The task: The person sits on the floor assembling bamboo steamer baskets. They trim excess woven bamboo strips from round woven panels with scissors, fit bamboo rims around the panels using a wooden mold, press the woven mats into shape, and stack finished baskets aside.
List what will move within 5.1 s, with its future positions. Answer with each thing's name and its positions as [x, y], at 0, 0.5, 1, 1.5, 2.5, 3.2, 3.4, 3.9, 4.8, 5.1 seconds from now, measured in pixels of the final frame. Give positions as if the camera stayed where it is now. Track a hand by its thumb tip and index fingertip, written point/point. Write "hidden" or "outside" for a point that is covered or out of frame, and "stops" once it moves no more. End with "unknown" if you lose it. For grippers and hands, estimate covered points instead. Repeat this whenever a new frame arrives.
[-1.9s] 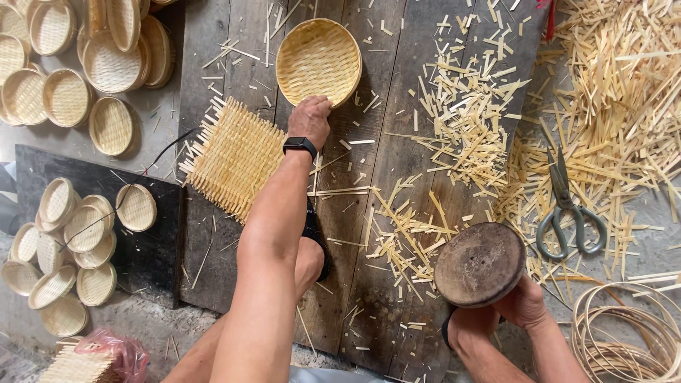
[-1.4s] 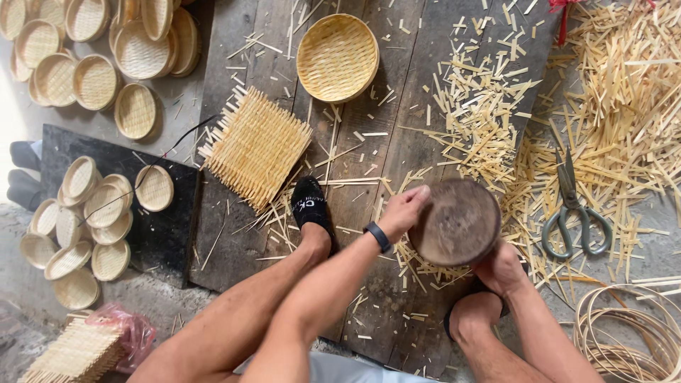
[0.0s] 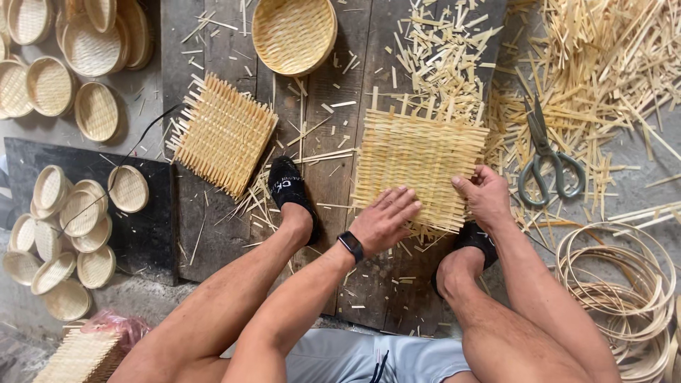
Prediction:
woven bamboo mat shaped into a basket: [418, 168] [421, 170] [428, 192] [428, 192] [428, 192] [428, 192] [428, 192] [428, 192] [405, 161] [404, 158]
thin bamboo rim hoop: hidden hidden [606, 276] [616, 311] [394, 298] [373, 222] [401, 215] [405, 187] [405, 162] [403, 161]
left hand: [408, 231]/[418, 202] [366, 172]/[361, 168] [327, 163]/[308, 154] [390, 149]/[381, 125] [381, 160]/[385, 216] [335, 144]/[342, 160] [351, 143]/[346, 162] [347, 126]/[363, 141] [363, 155]/[359, 149] [362, 154]/[356, 149]
right hand: [454, 179]/[459, 171] [449, 180]/[458, 169] [549, 278]/[568, 272] [600, 286]/[592, 274] [381, 208]/[400, 213] [491, 177]/[453, 176] [462, 182]/[437, 189] [489, 163]/[461, 166] [449, 165]/[451, 160] [448, 162]/[449, 159]

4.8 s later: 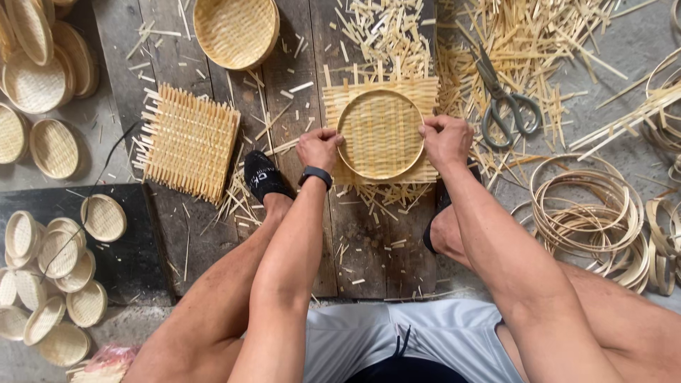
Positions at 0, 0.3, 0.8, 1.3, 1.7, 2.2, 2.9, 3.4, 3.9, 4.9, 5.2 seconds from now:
woven bamboo mat shaped into a basket: [381, 132] [379, 130] [380, 129] [378, 133] [396, 115] [396, 119] [385, 139] [380, 147] [381, 143] [386, 99] [381, 101]
thin bamboo rim hoop: [381, 134] [379, 133] [382, 132] [380, 137] [396, 127] [394, 128] [385, 140] [380, 149] [381, 145] hidden hidden
left hand: [339, 136]/[334, 131] [338, 136]/[331, 132] [342, 133]/[337, 129] [341, 136]/[338, 133] [373, 104]/[376, 94] [375, 95]/[377, 93] [372, 95]/[373, 99] [372, 95]/[360, 105] [354, 94]/[356, 119] [373, 173]/[377, 166] [406, 160]/[376, 120]
right hand: [424, 127]/[425, 122] [422, 125]/[423, 122] [421, 122]/[425, 118] [417, 128]/[422, 121] [370, 182]/[358, 130] [370, 180]/[367, 140] [390, 94]/[390, 99] [398, 97]/[398, 120] [399, 95]/[401, 119] [532, 129]/[534, 128] [493, 134]/[516, 110]

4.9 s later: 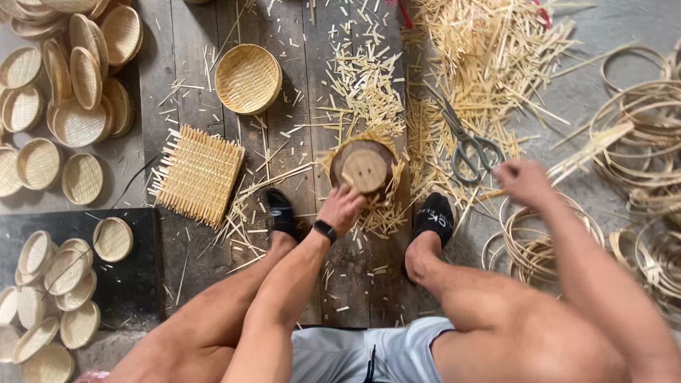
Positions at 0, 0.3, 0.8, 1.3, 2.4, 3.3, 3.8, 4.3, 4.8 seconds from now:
round wooden mold: [363, 168] [363, 175] [369, 177] [373, 181] stops
woven bamboo mat shaped into a basket: [367, 141] [361, 142] [369, 147] [369, 149] [374, 206] [374, 206] [367, 149] stops
large metal scissors: [465, 139] [464, 143] [467, 173] [421, 171] [438, 174] [427, 169] [429, 166] [425, 170] [425, 172]
small stack of square woven mats: [198, 176] [198, 176] [198, 176] [198, 176] [203, 168] [220, 237] stops
left hand: [357, 206]/[361, 199] [386, 193]/[358, 158] [389, 200]/[388, 163] [388, 199]/[365, 158] [217, 194]/[194, 227] [229, 189]/[208, 169] [391, 193]/[361, 150] [389, 201]/[377, 156] [387, 204]/[383, 157]
right hand: [497, 168]/[500, 169] [467, 175]/[485, 154] [460, 198]/[475, 189] [437, 183]/[449, 174] [451, 190]/[469, 187] [440, 187]/[455, 173] [447, 169]/[452, 166] [445, 181]/[452, 174] [447, 180]/[455, 178]

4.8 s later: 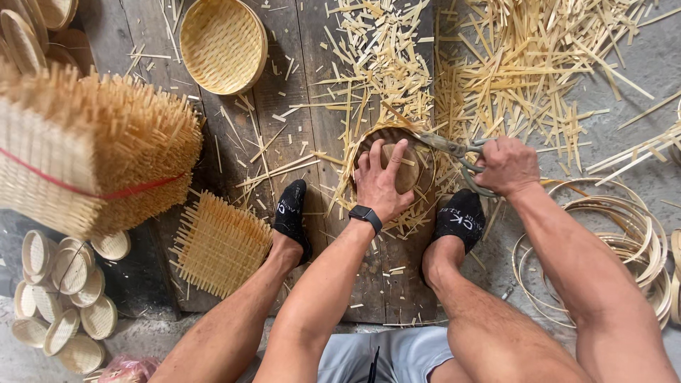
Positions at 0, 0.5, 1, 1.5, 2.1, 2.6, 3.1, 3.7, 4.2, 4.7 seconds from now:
round wooden mold: [393, 166] [391, 169] [392, 170] [390, 169] [388, 169] [390, 172] [393, 172] [392, 173] [394, 174] [402, 186]
thin bamboo rim hoop: hidden hidden hidden hidden hidden hidden hidden hidden [399, 134] [411, 144]
large metal scissors: [455, 150] [458, 149] [463, 146] [458, 145] [447, 142] [447, 141] [449, 140] [449, 140] [515, 107] [541, 116]
left hand: [408, 195]/[404, 141] [411, 198]/[403, 142] [398, 205]/[418, 161] [414, 196]/[401, 148] [403, 206]/[411, 158] [385, 211]/[415, 168] [403, 207]/[420, 169] [382, 212]/[417, 188] [401, 212]/[417, 169] [396, 132]/[394, 136]
right hand: [481, 158]/[492, 155] [484, 151]/[494, 154] [479, 152]/[493, 146] [469, 156]/[489, 146] [456, 157]/[479, 150] [477, 150]/[482, 146] [462, 154]/[481, 139] [473, 146]/[484, 142] [527, 124]/[535, 134] [434, 165]/[437, 157]

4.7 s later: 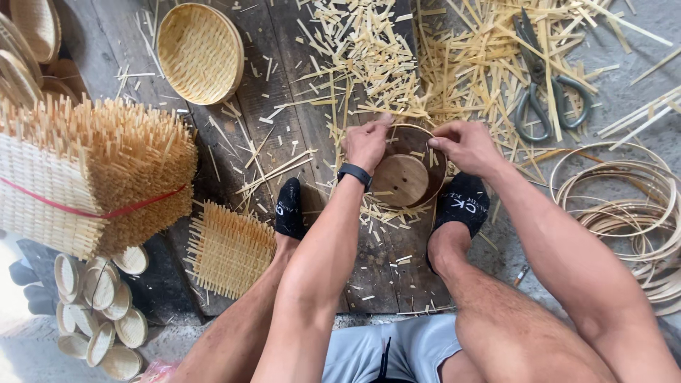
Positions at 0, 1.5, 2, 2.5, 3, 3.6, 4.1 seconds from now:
round wooden mold: [403, 170] [402, 166] [397, 151] [406, 154] [411, 154] [449, 167] [453, 160]
woven bamboo mat shaped into a basket: hidden hidden hidden [399, 142] [400, 130] [355, 133] [343, 107]
thin bamboo rim hoop: [406, 126] [399, 123] [396, 106] [402, 147] [405, 134] [355, 133] [343, 107]
left hand: [389, 114]/[389, 119] [365, 160]/[356, 158] [385, 182]/[387, 182] [375, 180]/[368, 160] [387, 145]/[381, 124] [333, 169]/[331, 157] [323, 157]/[335, 150]
right hand: [432, 144]/[436, 135] [441, 152]/[443, 150] [435, 166]/[434, 167] [417, 170]/[425, 146] [397, 183]/[417, 148] [465, 184]/[451, 160] [477, 174]/[456, 156]

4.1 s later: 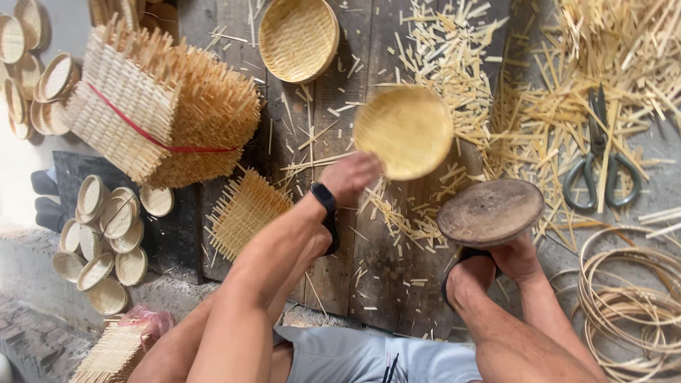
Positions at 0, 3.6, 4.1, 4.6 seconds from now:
round wooden mold: [491, 212] hidden hidden [456, 129]
woven bamboo mat shaped into a basket: [403, 132] hidden hidden [301, 54]
thin bamboo rim hoop: [403, 132] hidden hidden [301, 59]
left hand: [369, 171]/[383, 168] outside [302, 329]/[296, 300] outside

